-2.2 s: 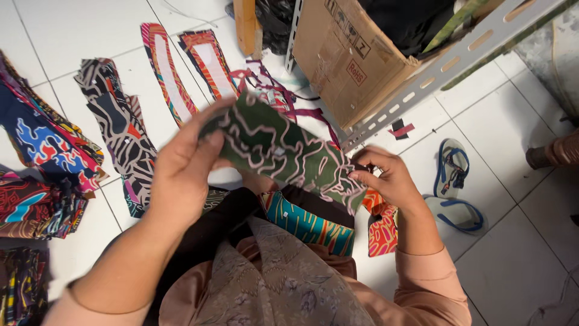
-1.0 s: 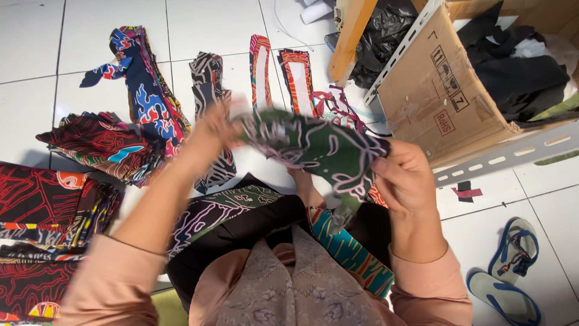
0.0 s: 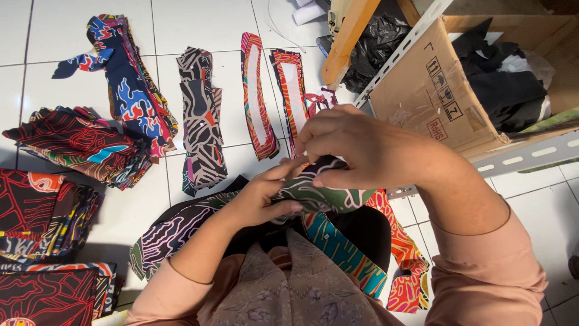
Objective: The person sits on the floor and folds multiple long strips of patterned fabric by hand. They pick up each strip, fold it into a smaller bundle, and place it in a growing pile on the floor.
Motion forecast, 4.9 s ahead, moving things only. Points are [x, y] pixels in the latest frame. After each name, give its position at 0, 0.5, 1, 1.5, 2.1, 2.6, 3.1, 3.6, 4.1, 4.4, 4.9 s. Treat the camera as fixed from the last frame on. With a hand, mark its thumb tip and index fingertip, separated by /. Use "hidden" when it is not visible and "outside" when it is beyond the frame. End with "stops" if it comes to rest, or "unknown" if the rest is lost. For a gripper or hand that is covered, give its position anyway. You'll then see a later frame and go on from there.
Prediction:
short green fabric piece with pink squiggles: [321, 188] [282, 166] [187, 224] [190, 224] [182, 256] [207, 199] [209, 139] [211, 142] [202, 141] stops
long green fabric strip with pink squiggles: [185, 225] [185, 225] [185, 225] [207, 187] [209, 192] [189, 119] [192, 63] [206, 91] [199, 92] stops
left hand: [297, 207]/[301, 191] [289, 179]/[283, 159] [168, 227]/[172, 217] [170, 235]/[163, 226] [164, 290]/[176, 266] [195, 185]/[195, 165] [201, 113]/[197, 108] [207, 141]/[193, 128] [204, 158]/[202, 141] [229, 192]/[227, 175] [230, 196]/[226, 179]
right hand: [319, 185]/[308, 169] [299, 166]/[291, 152] [237, 185]/[231, 169] [238, 186]/[233, 173] [237, 220]/[224, 236] [204, 139]/[208, 102] [202, 100]/[219, 80] [216, 147]/[218, 127] [302, 159]/[307, 176] [456, 261]/[422, 272] [507, 294]/[474, 291]

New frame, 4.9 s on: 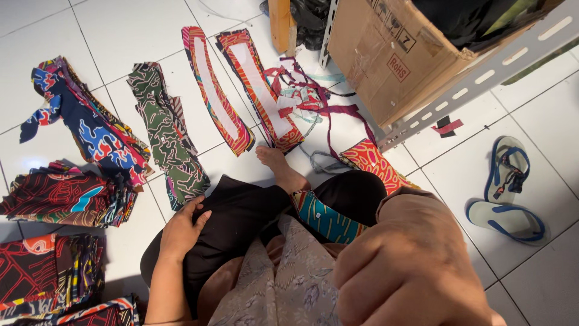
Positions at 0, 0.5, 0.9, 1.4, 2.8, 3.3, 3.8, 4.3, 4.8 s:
straight orange strip with white backing: [258, 89] [258, 89] [258, 89] [258, 89] [181, 251] [198, 254] stops
left hand: [210, 213]/[201, 197] [218, 211]/[209, 196] [258, 208]/[254, 199] [266, 201]/[262, 189] [100, 290]/[104, 277] [132, 294]/[105, 287] [124, 283]/[109, 278] [124, 283]/[114, 279] [119, 282]/[110, 277]
right hand: outside/[425, 317] [402, 297]/[430, 277] [329, 187]/[322, 179] [288, 142]/[285, 134] [238, 228]/[236, 218] [240, 157]/[241, 150] [240, 146]/[240, 146] [239, 146]/[240, 147] [242, 145]/[240, 142]

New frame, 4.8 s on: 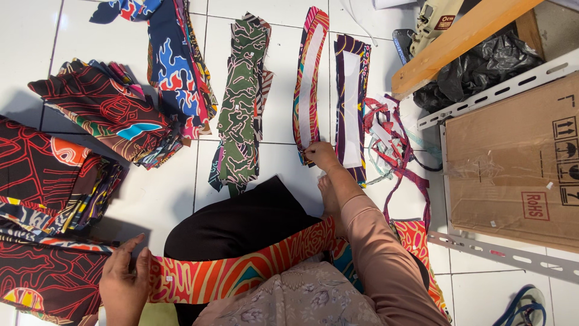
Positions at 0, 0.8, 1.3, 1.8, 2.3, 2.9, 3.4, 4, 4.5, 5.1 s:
curved orange-pink strip with white backing: [307, 83] [311, 76] [354, 171] [173, 241] [128, 303] [235, 269] stops
teal and orange fabric piece: [344, 263] [344, 263] [344, 263] [344, 263] [344, 263] [344, 263] [354, 280] [347, 278] [345, 282] [356, 284]
left hand: [146, 249]/[139, 239] [231, 234]/[229, 214] [316, 244]/[294, 189] [148, 265]/[135, 261] [48, 320]/[39, 316] [147, 272]/[141, 264] [295, 271]/[296, 263] [341, 260]/[342, 264] [344, 264]/[342, 262] [338, 258]/[321, 266]
right hand: [306, 153]/[306, 149] [343, 124]/[339, 124] [387, 154]/[380, 153] [293, 265]/[280, 244] [260, 290]/[240, 260] [323, 250]/[322, 236] [362, 262]/[364, 257] [364, 273]/[370, 268] [359, 267]/[359, 262] [366, 262]/[363, 260]

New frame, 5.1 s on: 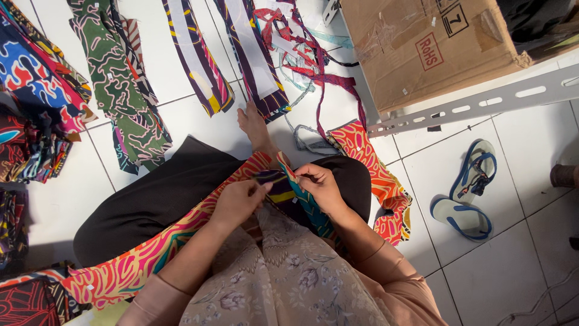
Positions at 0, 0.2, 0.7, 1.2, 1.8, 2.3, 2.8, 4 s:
teal and orange fabric piece: [309, 204] [281, 178] [324, 210] [322, 208] [324, 205] [329, 206] [343, 208] hidden
short orange fabric piece with pink ovals: [378, 174] [378, 174] [378, 174] [378, 174] [389, 179] [392, 185] [414, 223] [349, 207]
left hand: [269, 184]/[260, 199] [276, 181]/[278, 185] [264, 186]/[266, 184] [260, 187]/[263, 186] [258, 187]/[262, 182] [261, 187]/[264, 182] [275, 183]/[279, 182] [336, 178]/[353, 159]
right hand: [297, 178]/[293, 177] [288, 194]/[288, 190] [342, 141]/[343, 137] [338, 136]/[339, 134] [342, 137]/[343, 134] [354, 139]/[353, 135] [416, 220]/[416, 214] [366, 241]/[365, 239]

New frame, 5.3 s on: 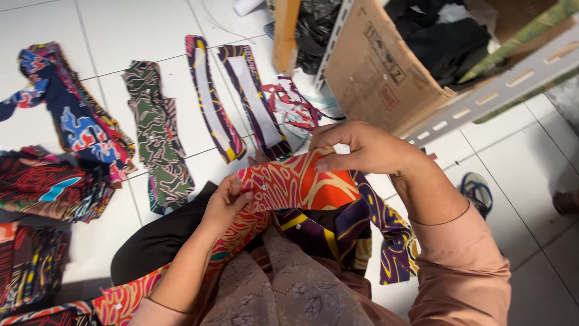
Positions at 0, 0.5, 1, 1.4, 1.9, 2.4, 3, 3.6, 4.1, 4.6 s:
curved orange-pink strip with white backing: [226, 245] [226, 245] [226, 245] [226, 245] [226, 245] [226, 245] [119, 287] [138, 35] [123, 55] [126, 87]
short orange fabric piece with pink ovals: [297, 184] [259, 220] [218, 180] [209, 180] [192, 261] [203, 259] [140, 281] [161, 156] [141, 131] [160, 151]
left hand: [252, 191]/[246, 170] [234, 225]/[235, 178] [211, 176]/[210, 166] [199, 191]/[184, 171] [127, 289]/[127, 292] [156, 293]/[150, 296] [111, 298]/[111, 287] [177, 186]/[178, 175] [153, 155]/[156, 150] [163, 164]/[162, 165]
right hand: [318, 172]/[317, 163] [243, 224]/[232, 213] [241, 171]/[234, 131] [221, 187]/[218, 174] [232, 237]/[237, 227] [234, 231]/[233, 220] [165, 281]/[167, 256] [142, 79]/[138, 58] [131, 70]/[140, 45] [201, 115]/[200, 100]

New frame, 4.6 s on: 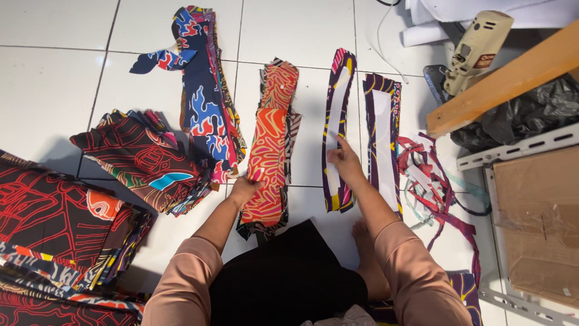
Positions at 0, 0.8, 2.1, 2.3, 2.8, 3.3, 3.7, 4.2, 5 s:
curved purple-yellow strip with white backing: [336, 127] [336, 127] [336, 135] [338, 132] [341, 133] [343, 129] [346, 128] [397, 158] [256, 315]
left hand: [264, 181]/[260, 179] [215, 264]/[215, 256] [242, 263]/[238, 255] [304, 223]/[301, 219] [323, 195]/[321, 197] [323, 192]/[320, 194] [320, 194]/[315, 189] [359, 200]/[364, 195] [223, 267]/[218, 270]
right hand: [329, 156]/[334, 138] [321, 199]/[326, 195] [330, 196]/[328, 197] [330, 195]/[328, 196] [330, 199]/[326, 200] [330, 197]/[327, 198] [347, 185]/[345, 185] [394, 201]/[397, 191] [376, 223]/[375, 220]

